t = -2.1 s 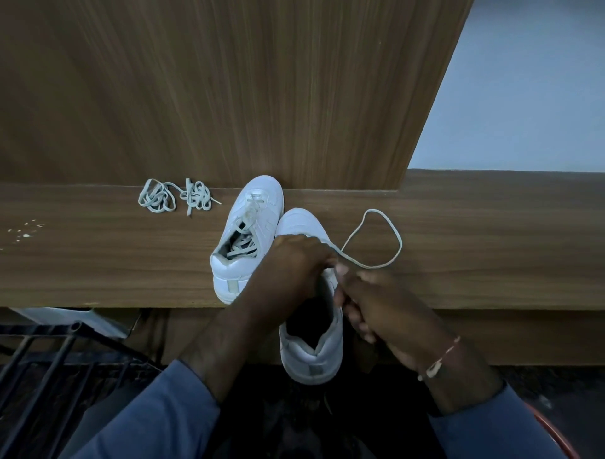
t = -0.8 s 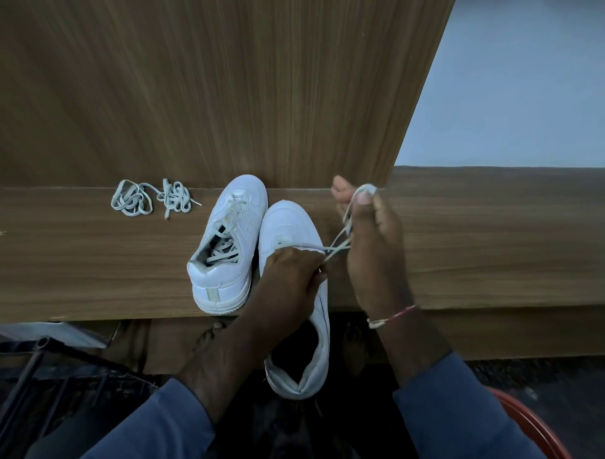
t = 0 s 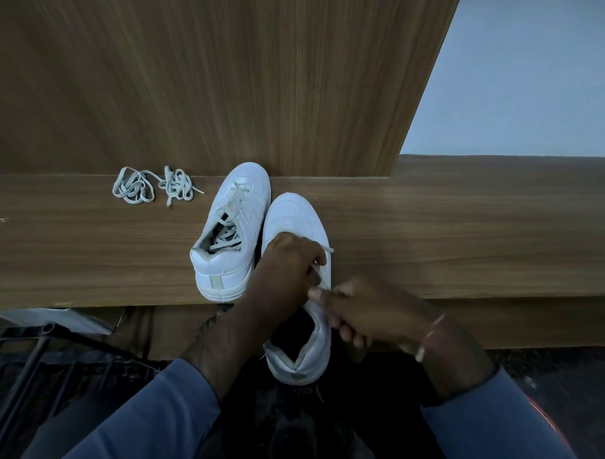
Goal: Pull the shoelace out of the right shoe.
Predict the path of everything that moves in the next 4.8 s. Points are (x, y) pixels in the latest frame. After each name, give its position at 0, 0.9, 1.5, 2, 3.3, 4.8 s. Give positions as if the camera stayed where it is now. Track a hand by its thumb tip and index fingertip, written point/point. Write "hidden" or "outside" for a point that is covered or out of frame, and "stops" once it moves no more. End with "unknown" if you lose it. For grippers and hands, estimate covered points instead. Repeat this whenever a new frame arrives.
white sneaker: (297, 289) (295, 291) (296, 291) (296, 296) (312, 270) (312, 270)
white shoelace: (320, 270) (340, 214) (338, 239) (335, 262) (397, 268) (456, 261)
left hand: (312, 273)/(322, 267) (309, 264)/(320, 266) (325, 264)/(324, 271) (321, 239)/(328, 249) (417, 250)/(394, 271) (473, 249)/(473, 271)
right hand: (305, 290)/(333, 325) (325, 217)/(316, 230) (322, 238)/(335, 292) (341, 221)/(356, 262) (415, 208)/(437, 279) (503, 248)/(483, 248)

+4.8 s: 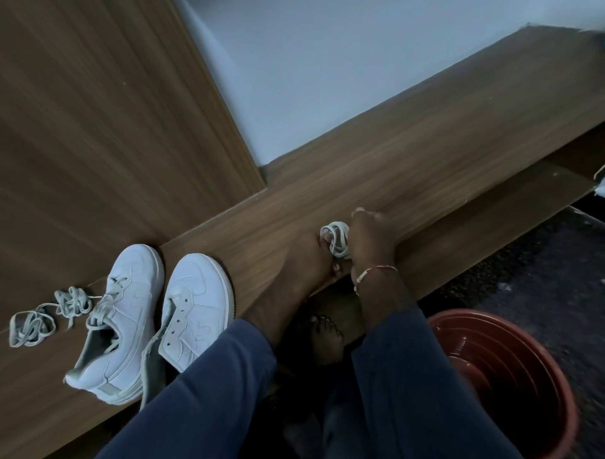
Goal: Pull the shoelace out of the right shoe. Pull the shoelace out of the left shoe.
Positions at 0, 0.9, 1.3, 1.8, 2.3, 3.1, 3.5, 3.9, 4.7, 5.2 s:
white sneaker: (189, 326) (189, 326) (189, 326) (189, 357) (223, 298) (201, 272) (179, 288) stops
white shoelace: (336, 238) (344, 230) (349, 229) stops
white sneaker: (117, 326) (117, 326) (117, 326) (117, 326) (117, 326) (117, 326) (116, 326) (130, 340) (164, 351) (164, 350)
white shoelace: (104, 310) (104, 310) (104, 310) (104, 310) (104, 310) (104, 310) (104, 310) (104, 310) (156, 323) (164, 313)
left hand: (327, 227)/(339, 245) (329, 217)/(327, 235) (302, 244)/(314, 246) (164, 374)/(167, 349) (191, 296)/(198, 259) (158, 301)/(175, 291) (71, 364)/(71, 359) (107, 366)/(98, 365) (134, 382)/(129, 373) (138, 380)/(128, 371)
right hand: (355, 211)/(343, 219) (363, 223)/(362, 208) (303, 226)/(294, 218) (171, 373)/(166, 308) (229, 282)/(224, 256) (180, 245)/(183, 232) (118, 354)/(104, 334) (99, 367)/(112, 348) (156, 370)/(141, 373) (161, 358)/(166, 348)

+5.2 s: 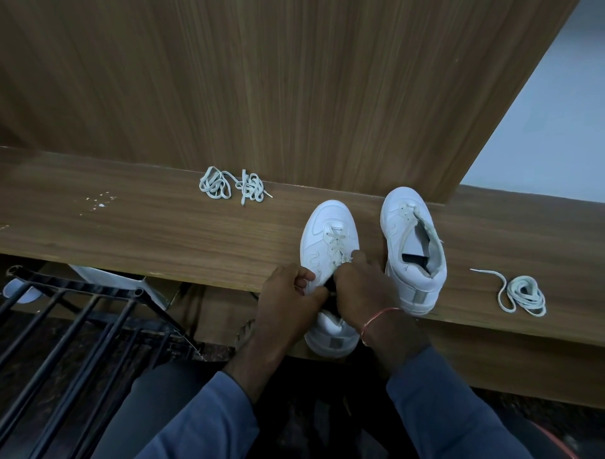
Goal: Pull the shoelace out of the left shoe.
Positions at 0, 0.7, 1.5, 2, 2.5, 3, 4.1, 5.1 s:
white shoelace: (335, 248) (385, 251) (333, 242) (334, 238) (343, 233) (345, 236) (341, 240) (332, 243)
left hand: (322, 288)/(315, 275) (344, 256)/(347, 252) (302, 249)/(309, 257) (297, 259)/(286, 232) (321, 256)/(305, 256) (263, 238)/(273, 241) (332, 273)/(322, 273) (322, 269)/(321, 251)
right hand: (339, 283)/(337, 278) (395, 228)/(382, 224) (359, 233)/(352, 238) (379, 231)/(364, 233) (429, 205)/(419, 202) (452, 210)/(445, 214) (384, 240)/(376, 234) (346, 272)/(350, 256)

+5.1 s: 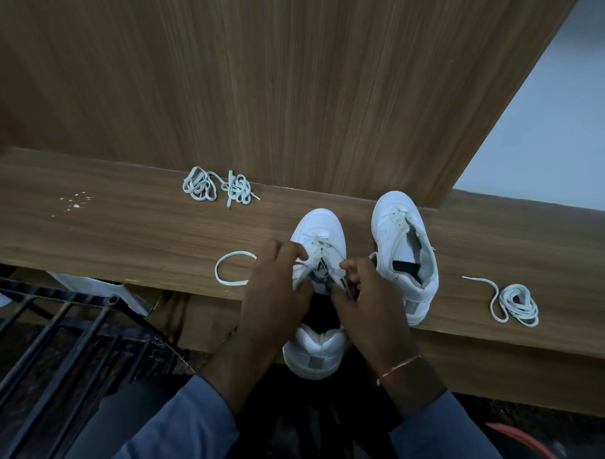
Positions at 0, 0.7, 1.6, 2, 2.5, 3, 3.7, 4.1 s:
white sneaker: (317, 292) (315, 293) (313, 294) (313, 294) (305, 291) stops
white shoelace: (320, 251) (319, 255) (319, 262) (320, 265) (306, 255) (309, 253) (274, 264) (250, 262)
left hand: (309, 278)/(307, 260) (320, 267)/(321, 246) (320, 259)/(323, 266) (324, 271)/(324, 253) (290, 243)/(288, 245) (306, 253)/(300, 237) (247, 240)/(244, 232) (222, 233)/(202, 226)
right hand: (334, 282)/(338, 264) (334, 273)/(335, 273) (329, 273)/(334, 277) (331, 273)/(334, 277) (321, 276)/(324, 277) stops

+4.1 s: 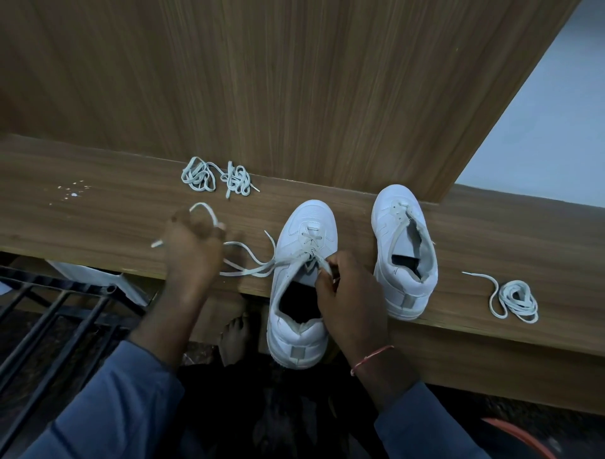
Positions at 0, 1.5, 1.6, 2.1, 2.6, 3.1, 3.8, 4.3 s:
white sneaker: (302, 284) (309, 284) (310, 284) (316, 287) stops
white shoelace: (248, 254) (308, 254) (308, 256) (313, 263) (312, 259) (325, 249) (322, 256) (328, 249)
left hand: (220, 223)/(199, 217) (301, 260)/(301, 255) (305, 261)/(305, 255) (313, 263)/(315, 257) stops
right hand: (323, 267)/(325, 269) (313, 251)/(315, 259) (309, 254)/(312, 260) (307, 263)/(312, 278) (321, 260)/(315, 276) (347, 240)/(337, 257) (324, 262)/(332, 256) (358, 225)/(350, 231)

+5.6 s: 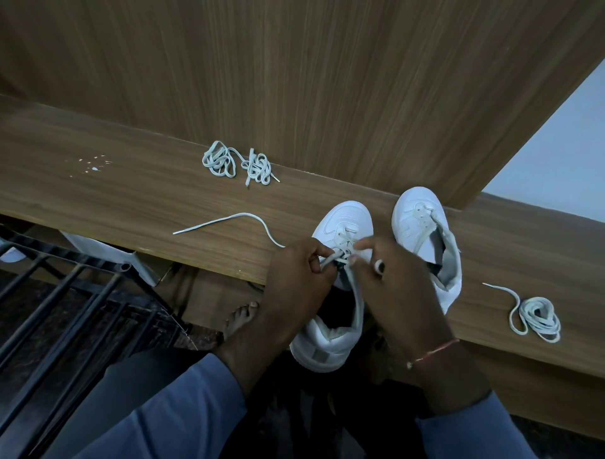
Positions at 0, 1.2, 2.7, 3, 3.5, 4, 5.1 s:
white shoelace: (343, 254) (341, 250) (340, 256) (345, 256) (344, 245) (344, 250) (267, 244)
left hand: (332, 263)/(335, 256) (329, 264)/(336, 249) (322, 273)/(327, 252) (333, 271)/(333, 252) (330, 267)/(352, 233) (338, 263)/(348, 239) (336, 272)/(347, 261)
right hand: (353, 255)/(351, 247) (352, 270)/(360, 249) (362, 276)/(364, 272) (355, 295)/(354, 269) (354, 298)/(331, 256) (358, 294)/(329, 253) (346, 293)/(340, 288)

